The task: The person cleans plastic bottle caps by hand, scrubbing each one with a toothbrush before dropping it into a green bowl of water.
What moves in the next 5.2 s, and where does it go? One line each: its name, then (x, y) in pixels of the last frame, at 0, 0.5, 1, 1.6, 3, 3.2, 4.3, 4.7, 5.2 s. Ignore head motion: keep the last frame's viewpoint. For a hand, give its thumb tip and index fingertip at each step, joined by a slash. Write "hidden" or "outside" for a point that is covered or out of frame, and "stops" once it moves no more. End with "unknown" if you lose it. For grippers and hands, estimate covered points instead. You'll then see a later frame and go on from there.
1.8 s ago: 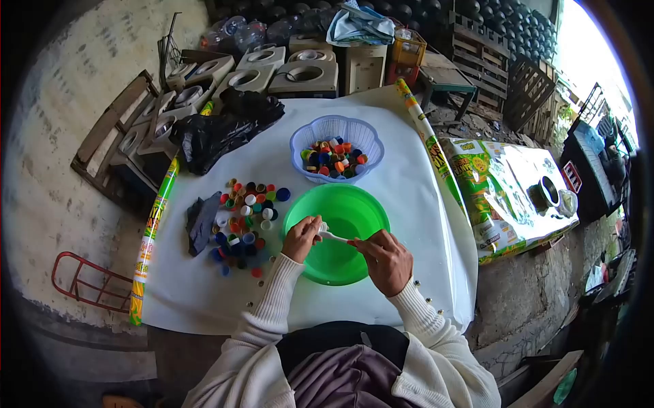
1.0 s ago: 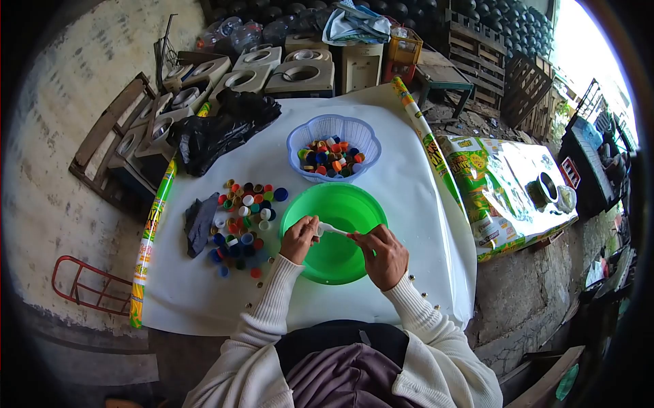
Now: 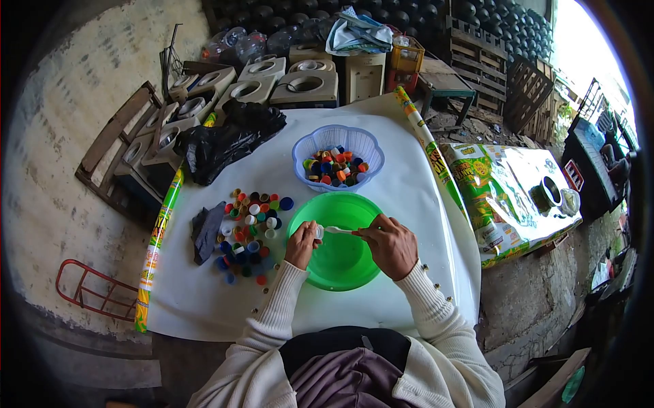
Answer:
red and white toothbrush: (350, 233) (342, 234) (348, 229) (344, 229) (348, 230) (348, 231) (349, 224) (347, 231) (362, 221)
left hand: (311, 221)/(319, 231) (311, 217)/(319, 227) (306, 215)/(313, 224) (309, 212)/(324, 224) (317, 212)/(328, 223) (317, 212)/(328, 223) (317, 212)/(330, 223) (318, 212)/(327, 222) (323, 243)/(322, 232)
right hand: (362, 236)/(360, 234) (354, 237)/(353, 235) (357, 230)/(355, 228) (358, 232)/(356, 225) (362, 233)/(360, 226) (363, 232)/(361, 226) (362, 230)/(359, 225) (363, 233)/(360, 227) (372, 226)/(370, 222)

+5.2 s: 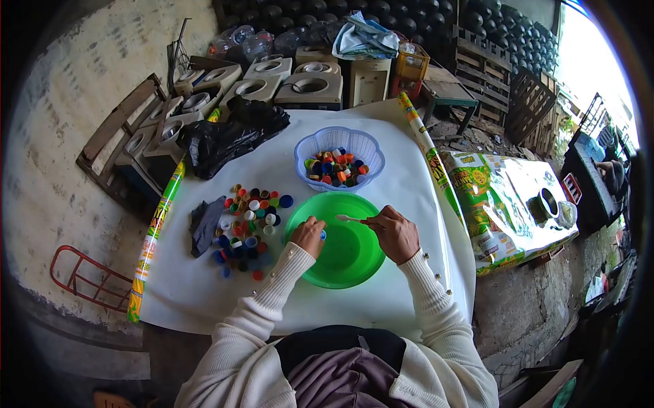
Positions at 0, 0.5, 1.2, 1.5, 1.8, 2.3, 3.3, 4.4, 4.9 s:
red and white toothbrush: (361, 221) (349, 230) (362, 228) (384, 236) (401, 252) (394, 252) (353, 221) (348, 227) (353, 218)
white bottle cap with blue top: (323, 235) (328, 230) (325, 248) (339, 193) hidden hidden hidden hidden hidden
large dark blue bottle cap: (286, 201) (286, 201) (286, 201) (286, 201) (288, 201) (290, 200) (322, 221) (331, 220) (330, 223)
left hand: (321, 242)/(320, 231) (331, 238)/(323, 225) (326, 254)/(325, 244) (340, 199)/(338, 188) (328, 170)/(330, 153) (290, 206)/(288, 197) (313, 209)/(327, 216) (325, 203)/(334, 216) (325, 202)/(334, 218)
right hand: (370, 226)/(368, 222) (362, 237)/(360, 232) (374, 235)/(373, 232) (392, 244)/(393, 237) (409, 260)/(409, 252) (403, 262)/(403, 254) (367, 226)/(364, 220) stops

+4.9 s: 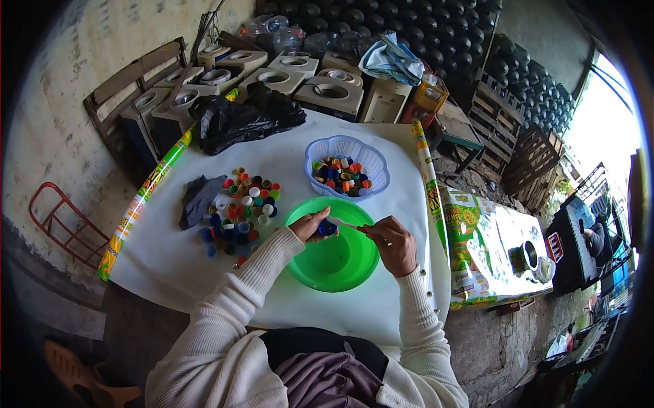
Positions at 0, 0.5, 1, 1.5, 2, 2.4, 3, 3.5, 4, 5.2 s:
red and white toothbrush: (355, 226) (345, 235) (344, 233) (362, 228) (358, 230) (354, 228) (356, 230) (361, 231) (364, 232) (355, 235)
large dark blue bottle cap: (327, 226) (328, 226) (327, 226) (326, 223) (319, 225) (314, 225) (324, 224) (326, 226) (325, 224) (323, 231)
left hand: (328, 206)/(333, 223) (328, 207)/(332, 224) (327, 206)/(333, 224) (334, 231)/(331, 219) (324, 235)/(326, 216) (317, 230)/(313, 220) (328, 230)/(325, 221) (330, 230)/(327, 219) (331, 230)/(328, 220) (326, 234)/(321, 224)

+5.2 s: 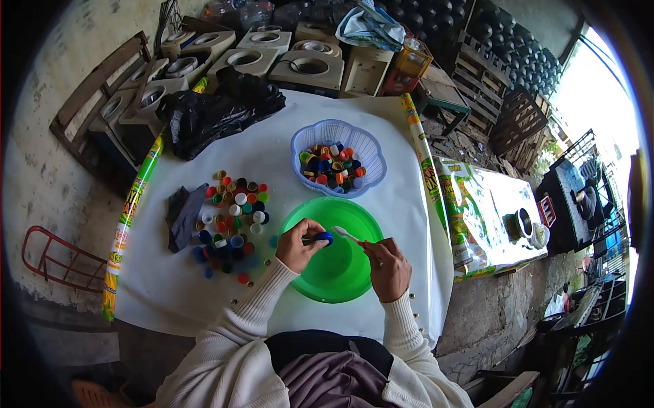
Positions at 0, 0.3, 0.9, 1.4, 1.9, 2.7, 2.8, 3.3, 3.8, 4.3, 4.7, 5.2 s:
left hand: (326, 241)/(320, 231) (324, 239)/(319, 228) (327, 244)/(323, 223) (326, 251)/(323, 229) (324, 249)/(319, 230) (318, 228)/(324, 229) (317, 227)/(325, 227) (320, 239)/(328, 226) (320, 233)/(326, 227) (316, 227)/(327, 227) stops

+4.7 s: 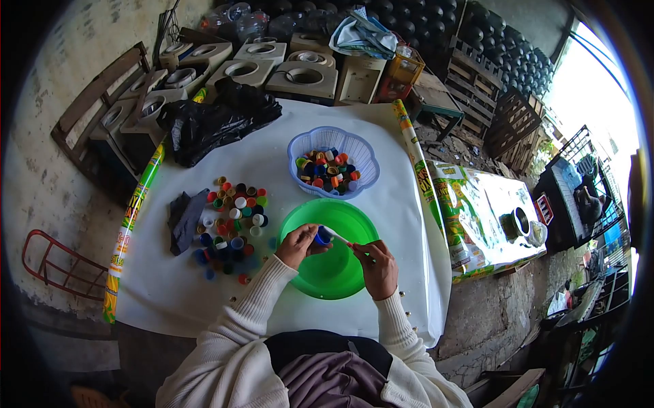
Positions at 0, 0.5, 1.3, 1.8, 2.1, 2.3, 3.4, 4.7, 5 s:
left hand: (314, 226)/(323, 228) (313, 225)/(322, 228) (320, 240)/(310, 239) (313, 237)/(310, 231) (313, 239)/(310, 227) (315, 236)/(315, 225) stops

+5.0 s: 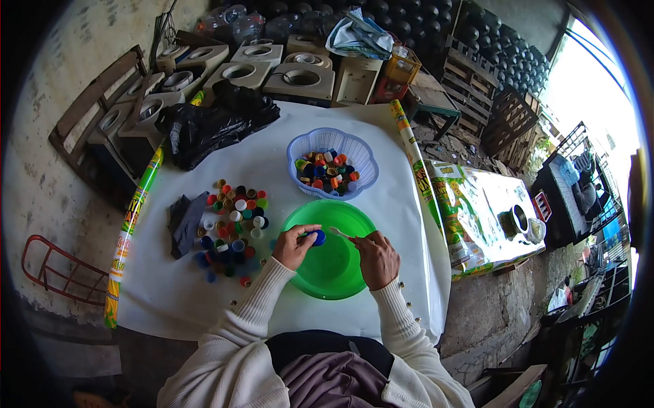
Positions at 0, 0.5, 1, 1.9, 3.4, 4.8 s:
red and white toothbrush: (349, 238) (344, 243) (339, 249) (364, 261) (341, 251) (344, 249)
large dark blue bottle cap: (317, 238) (317, 232) (322, 237) (319, 175) (339, 171) (339, 171)
left hand: (318, 237)/(318, 226) (312, 225)/(320, 228) (317, 226)/(325, 233) (321, 180)/(318, 160) (309, 233)/(320, 232) (308, 231)/(320, 236)
right hand: (355, 247)/(355, 243) (355, 253)/(354, 247) (353, 255)/(351, 251) (375, 270)/(377, 263) (353, 261)/(353, 254) (356, 259)/(356, 253)

